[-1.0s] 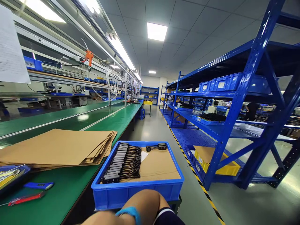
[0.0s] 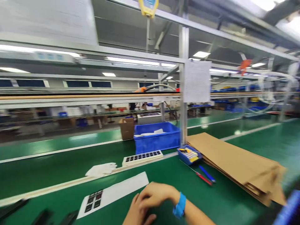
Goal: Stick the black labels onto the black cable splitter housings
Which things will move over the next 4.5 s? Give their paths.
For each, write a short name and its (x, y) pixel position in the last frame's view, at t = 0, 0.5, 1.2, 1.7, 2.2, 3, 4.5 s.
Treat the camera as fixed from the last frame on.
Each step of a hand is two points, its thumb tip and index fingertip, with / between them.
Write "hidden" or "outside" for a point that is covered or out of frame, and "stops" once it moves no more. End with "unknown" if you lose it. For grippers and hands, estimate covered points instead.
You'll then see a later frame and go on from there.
white label backing sheet: (114, 193) (132, 191) (160, 186) (162, 186) (154, 180) (154, 177) (154, 177)
black label: (98, 199) (98, 199) (135, 195) (136, 195) (138, 189) (141, 179) (139, 168)
black cable splitter: hidden outside outside outside outside (133, 193) (135, 198)
black housing cover: hidden outside outside outside outside (133, 193) (135, 198)
left hand: (152, 216)/(155, 198) (124, 195)/(125, 184) (131, 207)/(133, 191) (133, 206)/(134, 193) (125, 202)/(123, 184) (141, 195)/(136, 189) (139, 198)/(139, 194)
right hand: (139, 206)/(140, 207) (150, 182)/(149, 185) (143, 188)/(141, 184) (143, 190)/(143, 186) unknown

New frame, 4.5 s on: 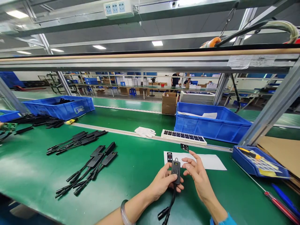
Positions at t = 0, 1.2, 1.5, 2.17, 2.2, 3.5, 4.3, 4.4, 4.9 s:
black label: (185, 148) (193, 159) (195, 162) stops
black cable splitter: (176, 173) (172, 164) (170, 162) (176, 163) (176, 162) (167, 166) (162, 158) (151, 152) (161, 158)
black housing cover: (176, 173) (172, 164) (169, 161) (161, 161) (161, 159) (157, 163) (157, 163) (157, 163) (169, 161)
left hand: (180, 175)/(178, 169) (177, 172)/(168, 153) (173, 170)/(168, 150) (162, 167)/(167, 152) (161, 166)/(166, 151) (173, 167)/(171, 160) (163, 156)/(164, 153) (157, 150)/(156, 151) (167, 167)/(162, 155)
right hand: (187, 162)/(190, 152) (186, 158)/(185, 158) (170, 177)/(167, 165) (178, 169)/(178, 174) (179, 168)/(179, 173) (170, 178)/(171, 191) (173, 173)/(168, 174) (176, 170)/(171, 169) (177, 167)/(175, 162)

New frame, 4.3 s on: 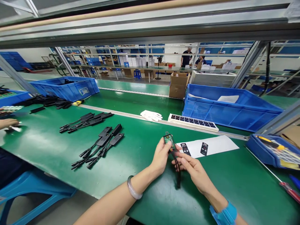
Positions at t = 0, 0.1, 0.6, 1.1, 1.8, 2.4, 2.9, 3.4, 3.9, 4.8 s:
black cable splitter: (170, 142) (158, 136) (168, 142) (177, 150) (178, 152) (178, 152) (178, 150) (181, 152) (182, 157) (182, 155)
black housing cover: (164, 147) (164, 147) (176, 145) (185, 155) (187, 153) (187, 153) (187, 154) (190, 153) (184, 155) (182, 155)
left hand: (171, 141)/(171, 138) (164, 134)/(163, 134) (173, 150)/(169, 139) (187, 159)/(180, 149) (187, 161)/(182, 151) (184, 161)/(182, 152) (187, 160)/(181, 151) (189, 164)/(184, 150) (190, 167)/(188, 157) (185, 164)/(185, 156)
right hand: (181, 158)/(175, 157) (184, 154)/(178, 153) (185, 152)/(183, 147) (191, 151)/(187, 146) (187, 155)/(186, 144) (186, 156)/(186, 144) (192, 151)/(187, 144) (196, 149)/(193, 144) (190, 151)/(189, 146) (202, 148)/(205, 143)

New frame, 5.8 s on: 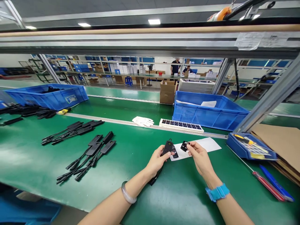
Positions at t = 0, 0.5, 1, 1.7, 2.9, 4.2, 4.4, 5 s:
black label: (185, 146) (177, 154) (176, 155) (178, 155) (177, 157) (173, 156) stops
black cable splitter: (167, 150) (175, 155) (175, 156) (176, 157) (176, 158) (173, 157) stops
black housing cover: (167, 150) (175, 155) (175, 156) (176, 157) (176, 158) (173, 157) stops
left hand: (172, 153)/(171, 150) (181, 165)/(177, 154) (181, 166)/(179, 155) (181, 165)/(180, 156) (179, 164)/(181, 159) (175, 155)/(174, 154) (176, 157)/(175, 154) (176, 157)/(174, 155)
right hand: (187, 145)/(187, 146) (179, 151)/(179, 152) (178, 152)/(178, 152) (178, 152)/(180, 152) (178, 152)/(179, 148) (175, 156)/(172, 145) stops

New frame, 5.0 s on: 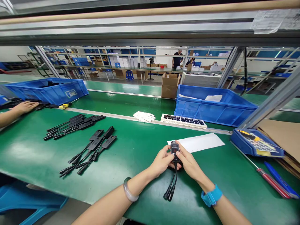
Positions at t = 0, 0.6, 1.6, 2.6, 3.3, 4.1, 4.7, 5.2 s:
black label: (175, 152) (187, 147) (217, 155) stops
black label: (175, 146) (175, 146) (178, 152) (182, 144) (184, 148) (180, 154) stops
black cable splitter: (175, 153) (187, 148) (217, 155) stops
black housing cover: (175, 153) (187, 148) (217, 155) stops
black cable splitter: (109, 133) (109, 133) (109, 133) (109, 133) (165, 145) (177, 155) stops
left hand: (178, 153)/(176, 150) (171, 157)/(178, 146) (174, 155)/(175, 155) (133, 133)/(135, 129) (167, 144)/(166, 141) (179, 169)/(180, 151) (183, 166)/(181, 152) (181, 167)/(181, 152)
right hand: (177, 151)/(175, 140) (187, 147)/(190, 136) (177, 147)/(177, 145) (188, 142)/(188, 142) (190, 143)/(189, 144) (181, 147)/(182, 148) (181, 147)/(183, 148) (180, 147)/(183, 144)

